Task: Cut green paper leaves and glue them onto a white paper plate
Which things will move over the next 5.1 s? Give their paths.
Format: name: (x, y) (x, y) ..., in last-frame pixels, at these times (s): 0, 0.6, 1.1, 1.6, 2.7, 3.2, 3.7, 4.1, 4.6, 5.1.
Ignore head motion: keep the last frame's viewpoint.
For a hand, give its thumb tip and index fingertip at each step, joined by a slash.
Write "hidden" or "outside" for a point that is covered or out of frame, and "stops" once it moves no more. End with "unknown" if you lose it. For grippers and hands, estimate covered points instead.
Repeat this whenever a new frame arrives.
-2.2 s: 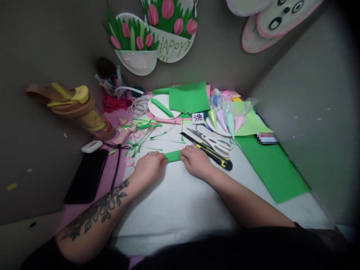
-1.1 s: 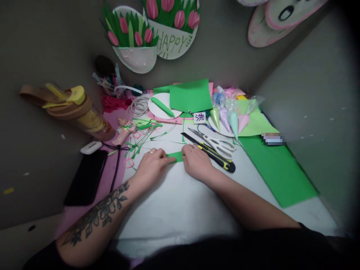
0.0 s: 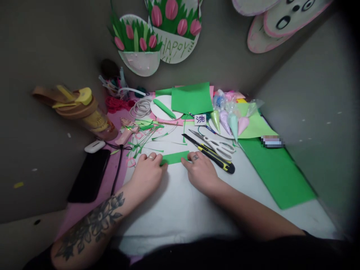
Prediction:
left hand: (163, 169)/(164, 169) (146, 166)/(146, 171) (160, 170)/(161, 169) (162, 167)/(162, 167) (156, 161)/(154, 165) (153, 162)/(150, 164) (160, 166)/(170, 162) (161, 166)/(170, 163) (149, 169)/(147, 173) (141, 172)/(145, 177)
right hand: (190, 166)/(181, 160) (198, 160)/(191, 158) (179, 164)/(180, 166) (180, 162)/(178, 164) (187, 154)/(187, 156) (188, 154)/(189, 153) (190, 153)/(187, 154) (180, 163)/(175, 160) (194, 161)/(189, 159) (190, 162)/(182, 160)

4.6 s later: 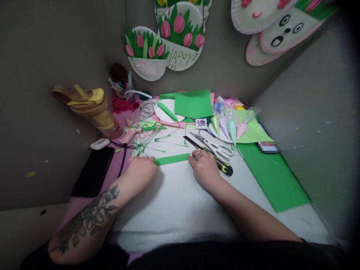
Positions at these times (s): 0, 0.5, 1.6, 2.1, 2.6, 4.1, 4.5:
black and yellow utility knife: (211, 155) (211, 155) (206, 151) (212, 163) (212, 160) (209, 160) (206, 161)
left hand: (152, 167)/(149, 171) (144, 169)/(147, 175) (161, 159)/(164, 161) (164, 163)/(176, 159) stops
right hand: (195, 162)/(190, 160) (190, 163)/(182, 161) (203, 154)/(205, 148) (211, 165)/(206, 158) (212, 163)/(207, 157) (209, 163)/(202, 159) (206, 164)/(199, 159)

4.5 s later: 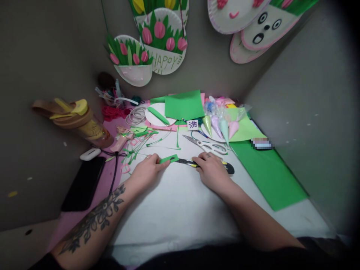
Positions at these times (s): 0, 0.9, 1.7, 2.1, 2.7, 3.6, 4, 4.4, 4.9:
black and yellow utility knife: (198, 164) (192, 162) (190, 164) (187, 165) (190, 167) (191, 162) (190, 165) (190, 168) (186, 173)
left hand: (158, 168)/(169, 162) (156, 172)/(167, 165) (156, 171)/(167, 165) (158, 171)/(165, 167) (155, 170)/(160, 167) (157, 172)/(163, 168) (156, 173)/(163, 168) (156, 173)/(162, 168) (156, 173)/(166, 166)
right hand: (199, 166)/(193, 162) (194, 164)/(186, 157) (194, 165)/(186, 160) (191, 166)/(184, 160) (195, 169)/(188, 164) (196, 163)/(188, 159) (195, 165)/(186, 162) (195, 168)/(186, 163) (189, 172)/(181, 168)

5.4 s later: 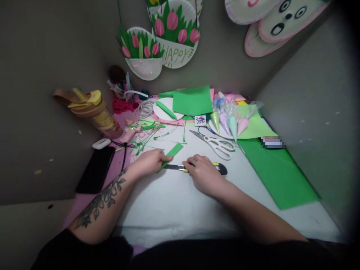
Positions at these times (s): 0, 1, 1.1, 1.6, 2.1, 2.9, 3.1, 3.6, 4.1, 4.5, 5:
narrow green paper leaf strip: hidden hidden hidden (199, 138) (191, 128) (159, 133) (156, 133) (153, 130) (144, 131) stops
black and yellow utility knife: (190, 168) (187, 183) stops
white-handled scissors: (212, 143) (212, 143) (212, 143) (212, 143) (212, 143) (210, 142) (209, 141) (189, 142) (183, 153) stops
left hand: (166, 159)/(172, 160) (167, 152)/(166, 158) (172, 149)/(169, 156) (185, 144)/(183, 153) (178, 141)/(178, 144) (170, 133)/(168, 141) (167, 133)/(165, 141) (165, 131)/(162, 138) (160, 130)/(157, 135) (162, 133)/(161, 133) (161, 134)/(161, 134)
right hand: (192, 170)/(184, 167) (186, 171)/(181, 166) (188, 161)/(184, 157) (200, 135)/(201, 140) (209, 127)/(211, 132) (223, 150)/(222, 145) (222, 149)/(222, 147) (198, 160)/(195, 152) (192, 176)/(186, 166) stops

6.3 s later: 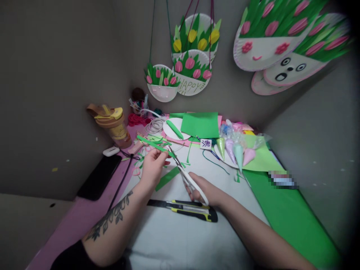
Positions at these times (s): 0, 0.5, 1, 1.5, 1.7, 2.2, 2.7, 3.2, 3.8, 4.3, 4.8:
narrow green paper leaf strip: (155, 146) (156, 144) (158, 144) (162, 144) (163, 144) (163, 144) (167, 146) (166, 147) (171, 151) (170, 150) (173, 154)
left hand: (169, 152)/(167, 155) (168, 150)/(166, 156) (169, 150)/(166, 156) (174, 153)/(170, 159) (174, 153)/(170, 159) (174, 153)/(169, 159) (178, 156)/(172, 162) (177, 155)/(172, 162) (181, 161)/(177, 166) (182, 161)/(178, 165) (184, 166)/(179, 170)

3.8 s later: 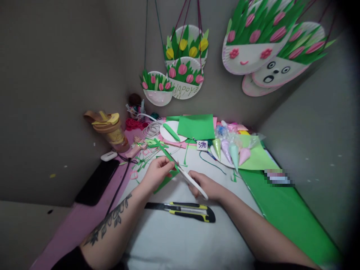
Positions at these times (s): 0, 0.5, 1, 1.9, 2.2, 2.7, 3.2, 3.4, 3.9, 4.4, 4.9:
narrow green paper leaf strip: (166, 154) (166, 153) (169, 157) (156, 146) (176, 167) (182, 165) (176, 165) (176, 164) (177, 164) (139, 148) (149, 151)
white-handled scissors: (185, 173) (184, 174) (185, 174) (185, 172) (198, 158) (206, 156) (206, 160) (203, 160) (196, 164) (182, 177) (182, 178)
left hand: (177, 163)/(173, 168) (177, 164)/(174, 168) (180, 168)/(175, 172) (164, 159)/(161, 164) (169, 172)/(170, 175) (171, 168)/(173, 169) (186, 171)/(184, 175) (184, 170)/(181, 177) (183, 171)/(180, 176) (151, 151)/(150, 159) (160, 155)/(159, 160)
right hand: (193, 194)/(191, 186) (192, 194)/(191, 185) (193, 194)/(191, 185) (193, 194)/(193, 185) (194, 169)/(193, 170) (196, 169)/(201, 165) (191, 172)/(200, 168) (188, 174)/(198, 170) (185, 179)/(194, 174) (184, 198)/(187, 190) (185, 198)/(187, 191)

